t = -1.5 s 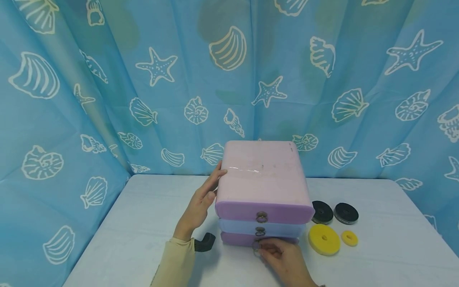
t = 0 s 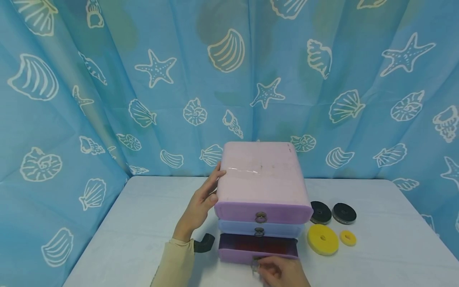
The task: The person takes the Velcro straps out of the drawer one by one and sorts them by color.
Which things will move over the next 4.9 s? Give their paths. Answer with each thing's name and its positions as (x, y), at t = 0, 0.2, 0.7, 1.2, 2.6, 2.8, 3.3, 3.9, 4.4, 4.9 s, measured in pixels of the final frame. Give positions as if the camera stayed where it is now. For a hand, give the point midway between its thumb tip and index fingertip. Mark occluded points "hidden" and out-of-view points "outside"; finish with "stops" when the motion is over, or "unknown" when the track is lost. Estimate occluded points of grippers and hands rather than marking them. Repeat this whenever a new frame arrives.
purple plastic drawer: (258, 250) (258, 252) (259, 254) (259, 257) stops

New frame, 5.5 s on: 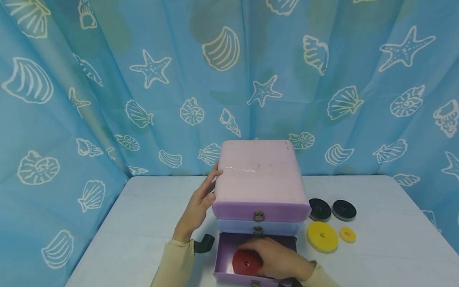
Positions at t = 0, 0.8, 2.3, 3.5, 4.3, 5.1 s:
red Velcro strap roll: (247, 262) (247, 257) (254, 261) (292, 268) (312, 268) (323, 271)
right hand: (249, 258) (247, 254) (258, 256) (295, 262) (314, 261) (324, 267)

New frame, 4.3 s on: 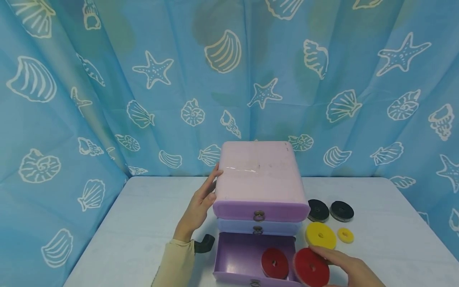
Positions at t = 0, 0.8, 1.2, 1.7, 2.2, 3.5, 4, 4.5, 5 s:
red Velcro strap roll: (311, 267) (321, 271) (325, 271) (325, 272) (321, 269) stops
right hand: (312, 261) (322, 267) (325, 267) (324, 267) (323, 268) (303, 251) (289, 251) (280, 255) (275, 259)

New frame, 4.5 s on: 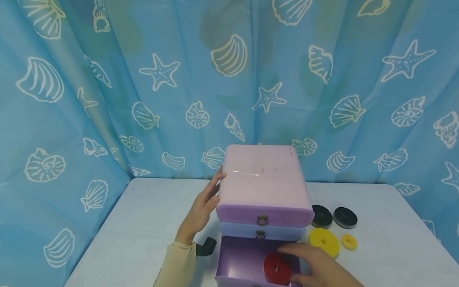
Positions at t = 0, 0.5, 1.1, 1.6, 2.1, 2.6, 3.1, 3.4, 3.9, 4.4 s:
red Velcro strap roll: (277, 269) (277, 269) (277, 269) (275, 270) (274, 267) (281, 265) (289, 264) (297, 264) (312, 265) (328, 267)
right hand: (282, 260) (278, 264) (274, 267) (273, 266) (273, 262) (280, 259) (290, 258) (297, 257) (312, 260) (327, 263)

